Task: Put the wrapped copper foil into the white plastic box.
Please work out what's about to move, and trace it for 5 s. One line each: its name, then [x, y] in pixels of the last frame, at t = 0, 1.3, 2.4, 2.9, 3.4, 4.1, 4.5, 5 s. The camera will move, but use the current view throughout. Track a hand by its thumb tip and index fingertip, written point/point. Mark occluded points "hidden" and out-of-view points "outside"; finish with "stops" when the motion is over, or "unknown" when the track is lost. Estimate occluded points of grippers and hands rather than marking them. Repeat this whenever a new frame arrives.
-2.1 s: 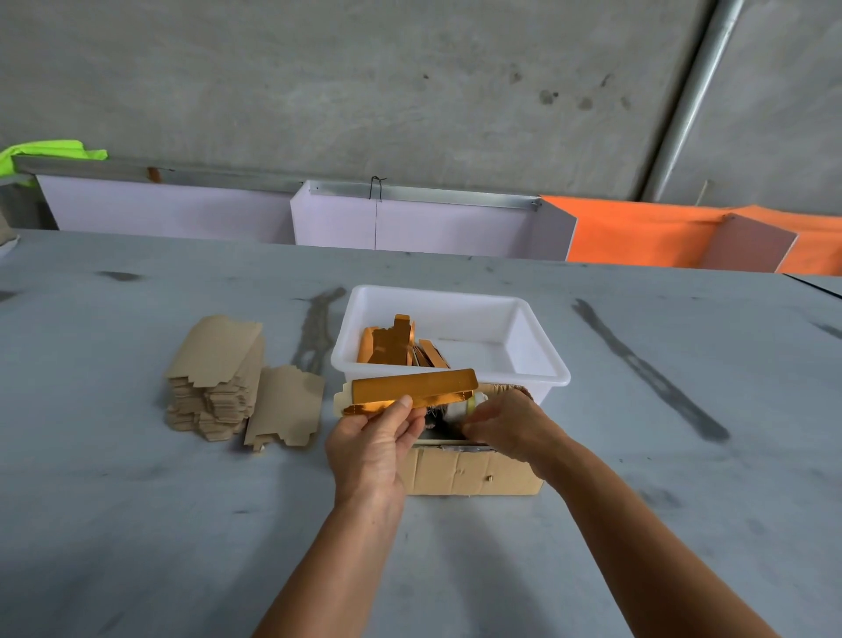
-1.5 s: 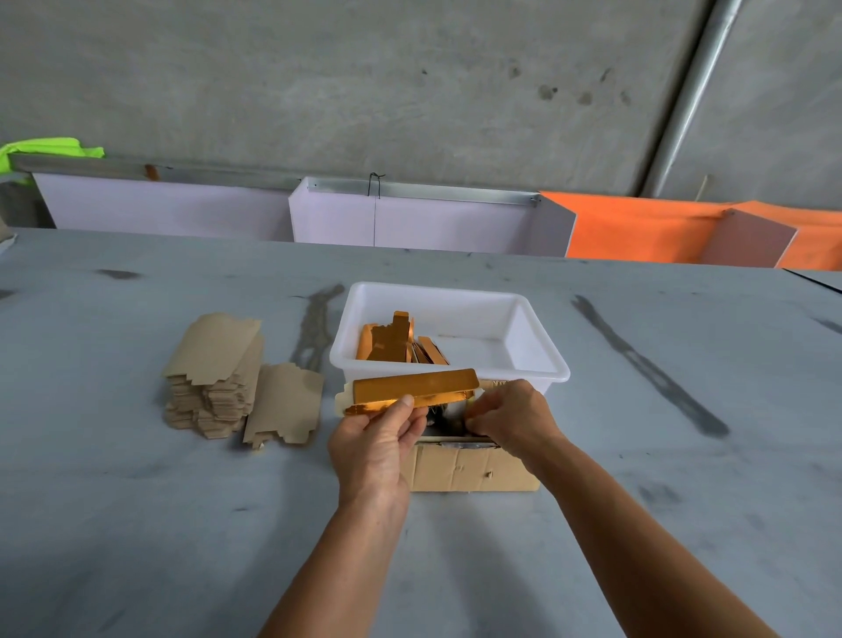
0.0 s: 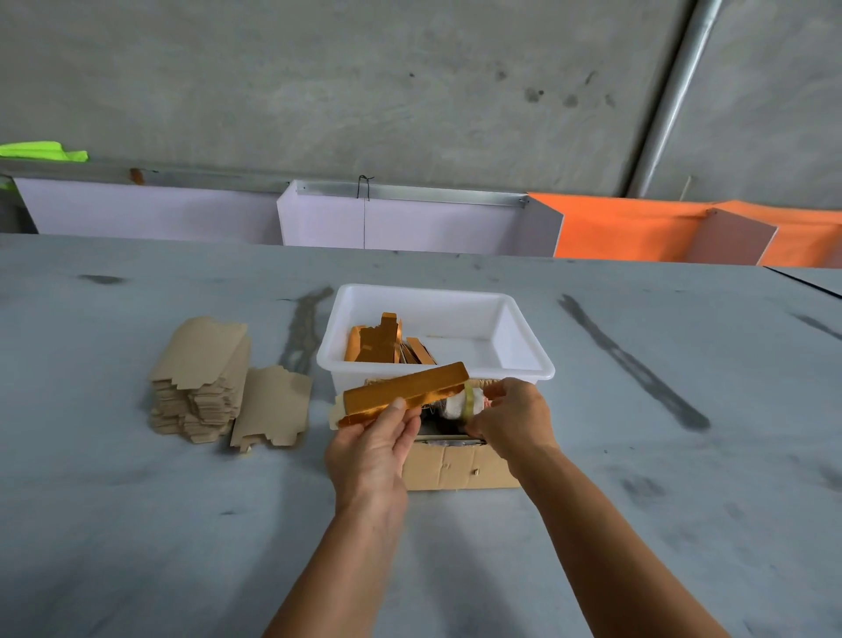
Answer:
folded copper foil sleeve: [403, 393] [419, 391] [422, 393] [422, 393] [419, 395] [421, 412] stops
left hand: [404, 401]/[394, 402] [415, 398]/[403, 397] [418, 398]/[406, 398] [422, 401]/[409, 396] [417, 403]/[402, 391] [417, 420]/[413, 408] stops
right hand: [472, 428]/[479, 396] [454, 422]/[459, 396] [457, 460]/[483, 427] [471, 479]/[464, 466] [462, 468]/[466, 460] [420, 447]/[422, 430] [422, 449]/[416, 422] [421, 448]/[418, 419]

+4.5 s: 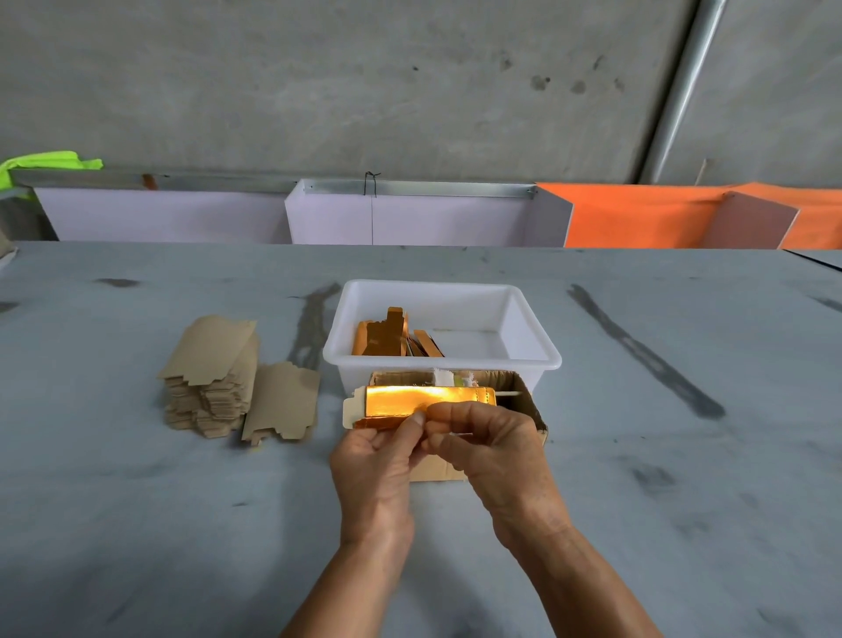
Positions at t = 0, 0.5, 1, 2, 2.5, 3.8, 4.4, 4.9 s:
folded copper foil sleeve: [425, 404] [426, 402] [423, 408] [402, 423] [408, 404] [444, 422] [457, 433] [461, 441]
left hand: [418, 411]/[416, 401] [421, 412]/[421, 402] [421, 418]/[425, 408] [416, 414]/[390, 405] [411, 394]/[393, 397] [445, 412]/[411, 410] [449, 430]/[437, 437] [456, 446]/[444, 451]
right hand: [424, 439]/[417, 412] [424, 438]/[420, 410] [422, 446]/[415, 419] [406, 451]/[427, 409] [408, 446]/[440, 425] [454, 442]/[458, 428] [454, 431]/[462, 428] [447, 446]/[465, 439]

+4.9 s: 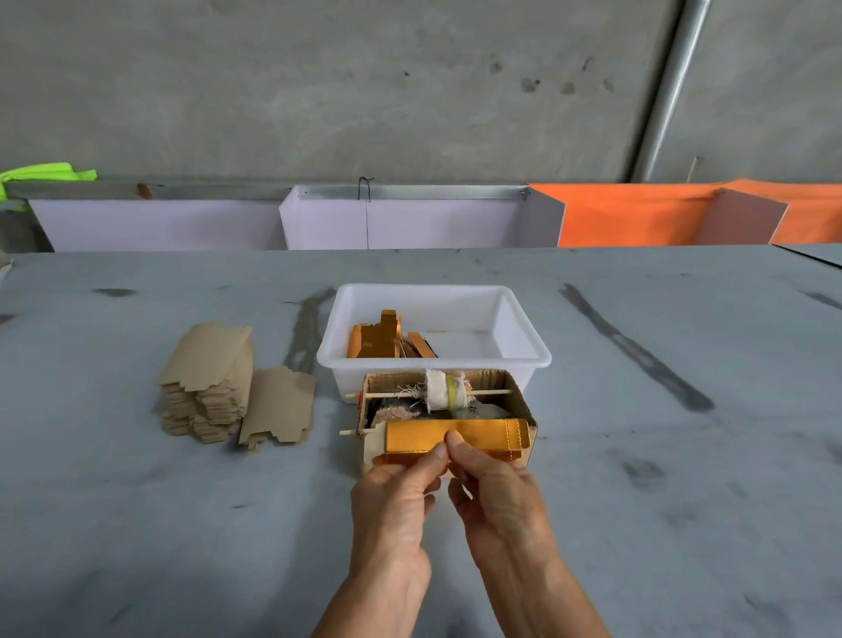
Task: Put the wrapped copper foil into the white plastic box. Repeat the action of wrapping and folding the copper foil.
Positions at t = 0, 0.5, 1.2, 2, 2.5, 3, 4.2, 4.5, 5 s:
folded copper foil sleeve: [451, 438] [457, 461] [445, 450] [426, 338] [402, 297] [390, 305] [378, 333] stops
left hand: [446, 443]/[435, 448] [415, 453]/[400, 457] [396, 442]/[391, 448] [398, 356]/[384, 349] [383, 323]/[375, 308] [384, 337]/[377, 320] [378, 388]/[359, 373] [377, 395]/[360, 383] [376, 401]/[363, 389]
right hand: [438, 443]/[454, 436] [456, 452]/[473, 454] [472, 428]/[470, 442] [439, 347]/[451, 347] [400, 319]/[405, 314] [391, 327]/[389, 323] [536, 391]/[528, 388] [518, 407]/[509, 416] [520, 409]/[503, 409]

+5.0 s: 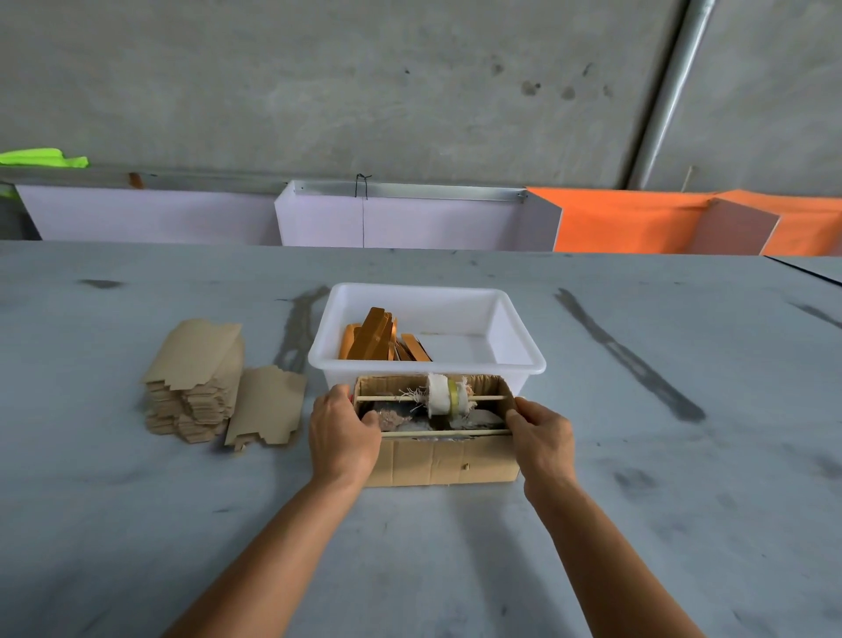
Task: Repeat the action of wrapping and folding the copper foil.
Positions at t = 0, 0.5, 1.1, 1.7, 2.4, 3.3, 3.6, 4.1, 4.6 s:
copper foil sheet with brown backing: [267, 405] [267, 405] [279, 401] [270, 401] [401, 412] [423, 429] [426, 440] [430, 531] [430, 527]
left hand: [368, 404]/[355, 392] [311, 409]/[315, 390] [280, 432]/[285, 424] [231, 408]/[225, 424] [337, 412]/[339, 410] [379, 452]/[382, 455] [398, 452]/[370, 410] [391, 604]/[387, 603] [403, 540]/[391, 542]
right hand: [514, 416]/[497, 415] [515, 400]/[504, 394] [366, 414]/[350, 411] [360, 417]/[350, 424] [435, 365]/[432, 341] [444, 467]/[444, 478] [468, 471]/[457, 477] [469, 587]/[472, 596] [464, 549]/[464, 551]

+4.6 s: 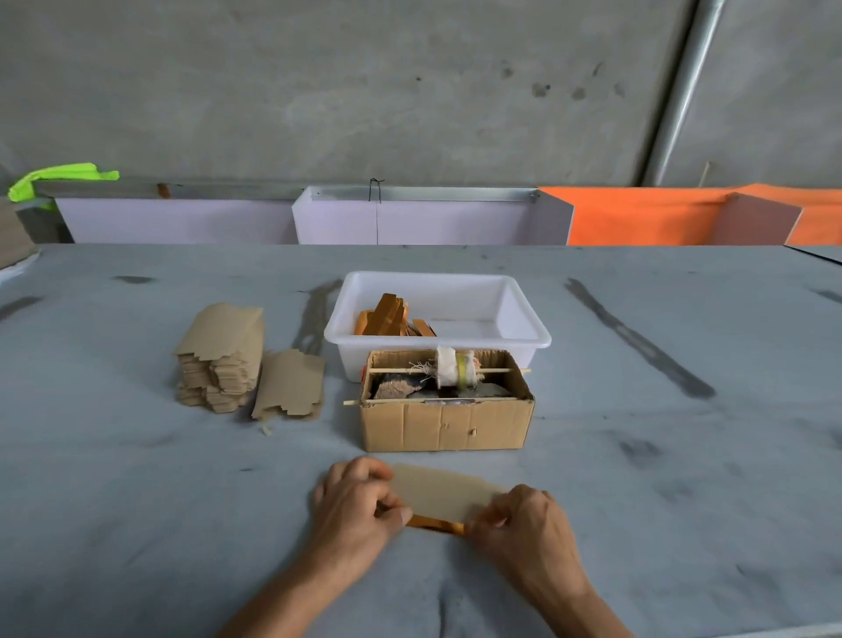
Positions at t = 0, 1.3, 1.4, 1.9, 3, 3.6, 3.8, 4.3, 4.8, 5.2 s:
copper foil sheet with brown backing: [441, 499] [441, 499] [442, 501] [431, 508] [414, 501] [426, 504] [429, 503] [431, 497] [424, 480] [423, 492]
left hand: [414, 498]/[402, 501] [391, 551]/[414, 551] [373, 569]/[405, 560] [420, 476]/[407, 451] [417, 470]/[416, 464] [424, 481]/[426, 465] [430, 483]/[428, 465] [421, 475]/[422, 460] [424, 439]/[412, 438] [429, 451]/[425, 441]
right hand: [471, 505]/[471, 509] [468, 580]/[457, 568] [479, 536]/[472, 535] [451, 501]/[457, 483] [452, 471]/[450, 475] [444, 477]/[440, 474] [445, 478]/[440, 473] [446, 479]/[454, 464] [451, 447]/[447, 444] [441, 448]/[434, 451]

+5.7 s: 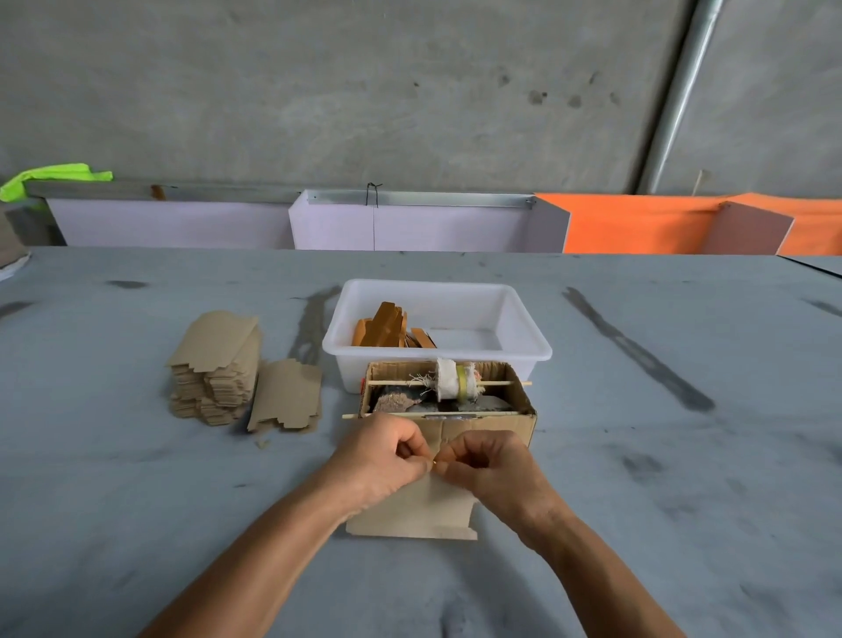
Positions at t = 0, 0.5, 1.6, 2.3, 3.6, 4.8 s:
copper foil sheet with brown backing: [418, 502] [419, 522] [427, 505] [429, 474] [452, 454] [448, 422]
left hand: [427, 459]/[435, 465] [416, 485]/[418, 484] [424, 466]/[414, 464] [382, 447]/[388, 431] [367, 454]/[393, 401] [409, 422]/[408, 435]
right hand: [432, 464]/[430, 473] [437, 490]/[434, 487] [444, 470]/[442, 473] [522, 452]/[507, 414] [504, 474]/[488, 457] [493, 431]/[484, 444]

